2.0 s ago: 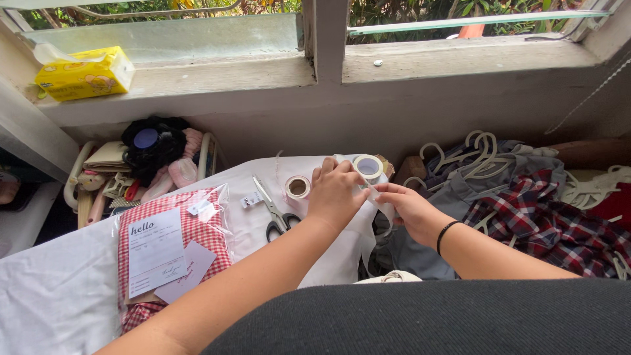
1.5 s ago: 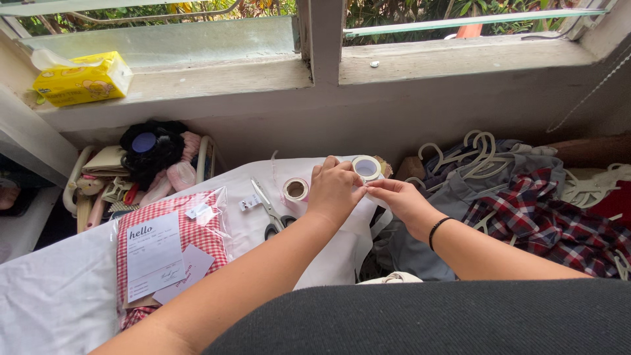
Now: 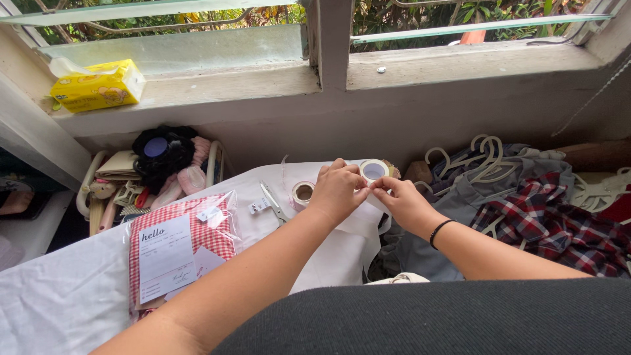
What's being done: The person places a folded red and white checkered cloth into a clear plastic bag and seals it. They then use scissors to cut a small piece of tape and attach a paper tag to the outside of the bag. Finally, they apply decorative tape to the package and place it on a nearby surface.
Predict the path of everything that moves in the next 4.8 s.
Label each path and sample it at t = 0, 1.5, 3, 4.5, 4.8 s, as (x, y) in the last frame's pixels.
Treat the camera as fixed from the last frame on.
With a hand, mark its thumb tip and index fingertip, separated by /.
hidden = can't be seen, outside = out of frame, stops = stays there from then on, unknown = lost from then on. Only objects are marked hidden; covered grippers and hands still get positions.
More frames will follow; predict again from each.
left hand: (368, 192)/(365, 189) (364, 194)/(361, 194) (361, 192)/(357, 192) (313, 185)/(306, 171) (261, 203)/(267, 190)
right hand: (374, 191)/(371, 193) (373, 191)/(370, 192) (368, 191)/(370, 192) (347, 202)/(350, 177) (270, 211)/(274, 207)

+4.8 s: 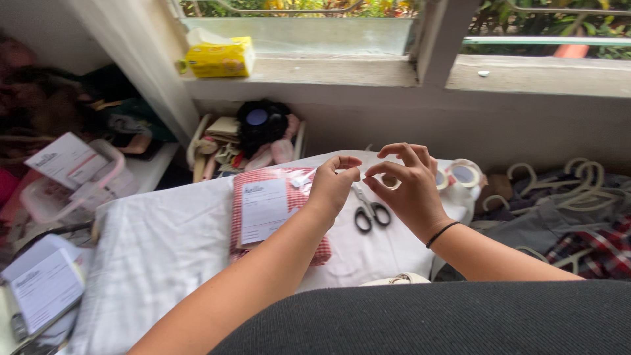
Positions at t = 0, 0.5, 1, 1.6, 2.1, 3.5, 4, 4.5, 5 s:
bagged red checkered cloth with cards: (276, 212) (286, 218) (289, 218) (287, 224) (276, 232) (270, 234) (275, 234) (274, 234) (263, 232)
small green sticker: (359, 172) (322, 161) (311, 157) (325, 164) (331, 165) (302, 191) (305, 196) stops
left hand: (355, 176)/(359, 166) (271, 176)/(256, 164) (283, 191)/(290, 194) (300, 210)/(283, 187) (296, 217)/(294, 209) (300, 209)/(286, 199) (296, 207)/(288, 199) (297, 207)/(296, 199) (323, 196)/(321, 185)
right hand: (366, 182)/(371, 179) (327, 163)/(330, 166) (312, 184)/(317, 162) (315, 187)/(330, 168) (317, 199)/(338, 170) (309, 191)/(312, 198) (312, 199)/(312, 202) (311, 196)/(322, 203) (396, 179)/(401, 176)

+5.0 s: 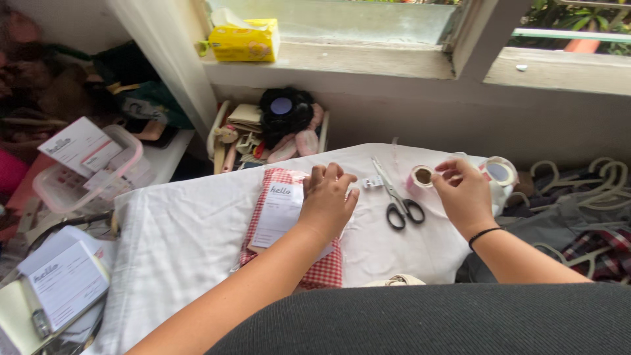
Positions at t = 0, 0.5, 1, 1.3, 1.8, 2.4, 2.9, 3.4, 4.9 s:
bagged red checkered cloth with cards: (292, 227) (299, 217) (299, 217) (299, 217) (299, 217) (299, 217) (299, 217) (299, 217) (304, 229)
pink sticker roll with purple core: (468, 178) (469, 179) (477, 165) (476, 165) (475, 165) (477, 171) (473, 169) (471, 177) (462, 182)
small pink and white sticker: hidden hidden hidden (475, 164) (473, 165) (474, 166) (470, 168) (440, 175) (340, 200)
left hand: (358, 192)/(355, 180) (436, 184)/(437, 178) (475, 174)/(471, 169) (473, 176)/(469, 174) (472, 174)/(465, 173) (472, 175)/(466, 174) (468, 176)/(461, 176) (445, 169)/(439, 174) (331, 212)/(330, 196)
right hand: (433, 176)/(438, 172) (468, 176)/(472, 174) (477, 178)/(472, 180) (478, 176)/(470, 177) (476, 181)/(471, 178) (473, 174)/(467, 176) (471, 178)/(468, 177) (483, 177)/(489, 163) (351, 193)/(357, 201)

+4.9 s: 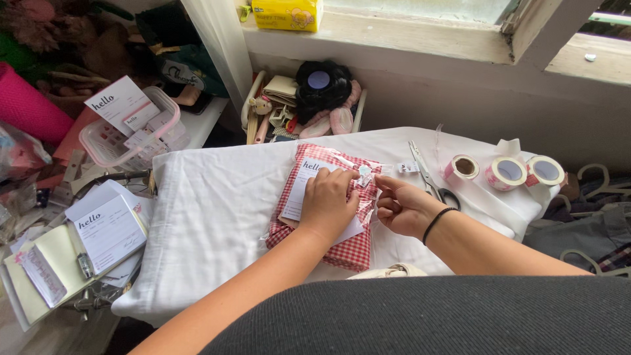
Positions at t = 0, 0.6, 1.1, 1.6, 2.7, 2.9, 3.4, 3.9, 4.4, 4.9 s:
bagged red checkered cloth with cards: (325, 207) (326, 204) (333, 209) (318, 202) (311, 201) (313, 201) (381, 226) (532, 324) outside outside
small green sticker: (365, 171) (365, 171) (365, 171) (351, 160) (333, 155) (339, 153) (430, 181) (615, 287) outside outside
small pink and white sticker: (366, 181) (368, 184) (358, 183) (350, 172) (333, 167) (339, 165) (423, 193) (597, 299) outside outside
left hand: (355, 192)/(357, 176) (359, 193)/(366, 177) (317, 172)/(311, 152) (277, 157)/(293, 170) (279, 165)/(283, 169) (283, 167)/(285, 169) (361, 174)/(359, 182) (516, 252)/(499, 253) outside/(622, 325) outside
right hand: (377, 176)/(382, 185) (376, 180)/(374, 186) (382, 185)/(399, 178) (357, 167)/(353, 173) (325, 176)/(333, 165) (332, 176)/(338, 167) (428, 198)/(426, 191) (621, 311)/(601, 303) outside outside

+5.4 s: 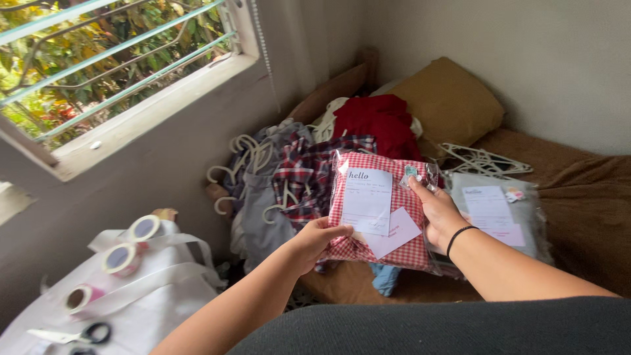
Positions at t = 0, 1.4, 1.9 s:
bagged red checkered cloth with cards: (380, 210) (489, 206) (494, 198)
small green sticker: (410, 172) (514, 177) (520, 170)
left hand: (351, 227)/(352, 228) (465, 223)/(445, 203) (450, 226)/(438, 197)
right hand: (411, 180)/(407, 185) (508, 205)/(518, 184) (477, 195)/(473, 173)

